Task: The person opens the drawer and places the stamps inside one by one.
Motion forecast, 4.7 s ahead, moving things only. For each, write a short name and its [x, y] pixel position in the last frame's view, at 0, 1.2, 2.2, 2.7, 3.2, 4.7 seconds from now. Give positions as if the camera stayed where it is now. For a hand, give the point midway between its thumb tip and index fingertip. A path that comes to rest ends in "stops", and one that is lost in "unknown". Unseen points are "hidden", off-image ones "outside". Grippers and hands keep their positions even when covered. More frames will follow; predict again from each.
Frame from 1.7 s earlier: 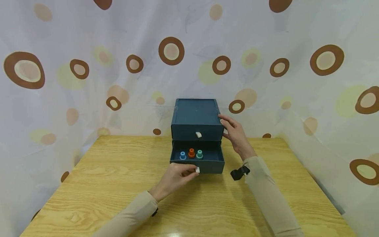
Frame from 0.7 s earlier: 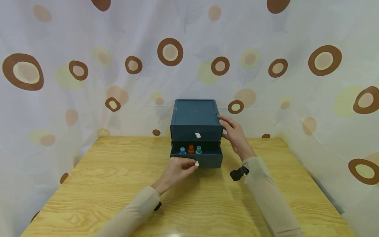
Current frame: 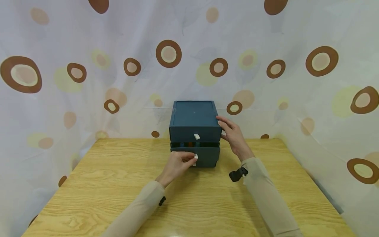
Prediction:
left hand: [201, 157] [201, 154] [200, 151] [197, 149] [194, 143] [178, 122]

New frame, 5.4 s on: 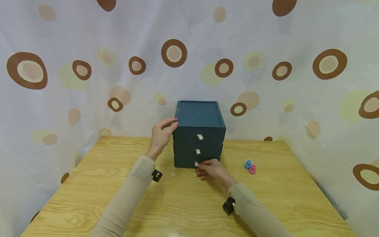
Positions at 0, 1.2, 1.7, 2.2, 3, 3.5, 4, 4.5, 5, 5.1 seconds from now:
dark blue drawer with white tab: [197, 162] [198, 167] [197, 170] [198, 171] stops
right hand: [202, 164] [202, 174] [202, 179] [203, 182] [203, 185] [203, 185] [208, 171] [222, 156] [238, 150] [241, 150]

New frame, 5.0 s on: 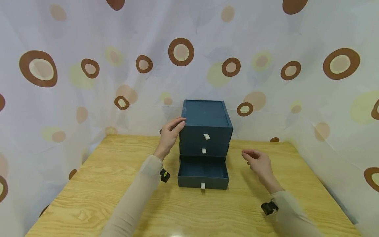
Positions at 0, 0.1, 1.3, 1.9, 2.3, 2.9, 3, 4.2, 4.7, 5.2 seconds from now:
pink stamp: [259, 170] [259, 170] [259, 170] [258, 170] [257, 171] [256, 170] [257, 170] [240, 160] [232, 159] [224, 160]
right hand: [244, 150] [247, 151] [256, 157] [256, 161] [256, 165] [256, 165] [256, 164] [241, 156] [233, 155] [225, 156]

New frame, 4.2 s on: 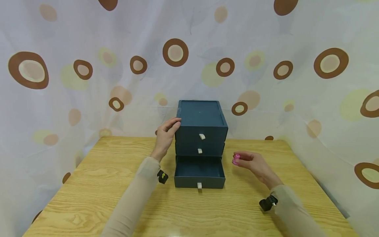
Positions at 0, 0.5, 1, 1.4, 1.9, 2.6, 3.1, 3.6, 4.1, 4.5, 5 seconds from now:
pink stamp: [236, 159] [228, 158] [220, 159] [212, 160] [208, 161] [205, 161] [199, 163] [195, 164] [195, 169] stops
right hand: [237, 155] [229, 154] [221, 155] [214, 156] [210, 157] [207, 158] [200, 160] [197, 161] [198, 161] [200, 160] [209, 157]

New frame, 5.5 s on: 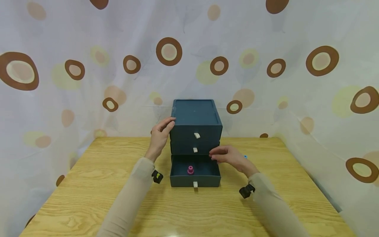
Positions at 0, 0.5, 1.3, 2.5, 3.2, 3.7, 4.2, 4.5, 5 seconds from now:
light blue stamp: [245, 157] [245, 157] [245, 157] [245, 157] [243, 160] [243, 160] [243, 160] [242, 159] [237, 158]
right hand: [214, 153] [222, 152] [238, 150] [246, 152] [243, 153] [244, 155] [243, 155] [243, 154] [238, 152]

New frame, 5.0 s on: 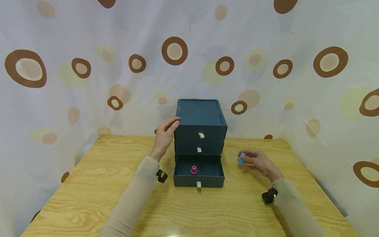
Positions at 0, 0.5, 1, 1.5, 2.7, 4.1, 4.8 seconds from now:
light blue stamp: [242, 159] [238, 156] [234, 155] [230, 157] [220, 160] [206, 161] [204, 164]
right hand: [243, 153] [239, 152] [236, 151] [232, 153] [222, 156] [208, 157] [207, 161]

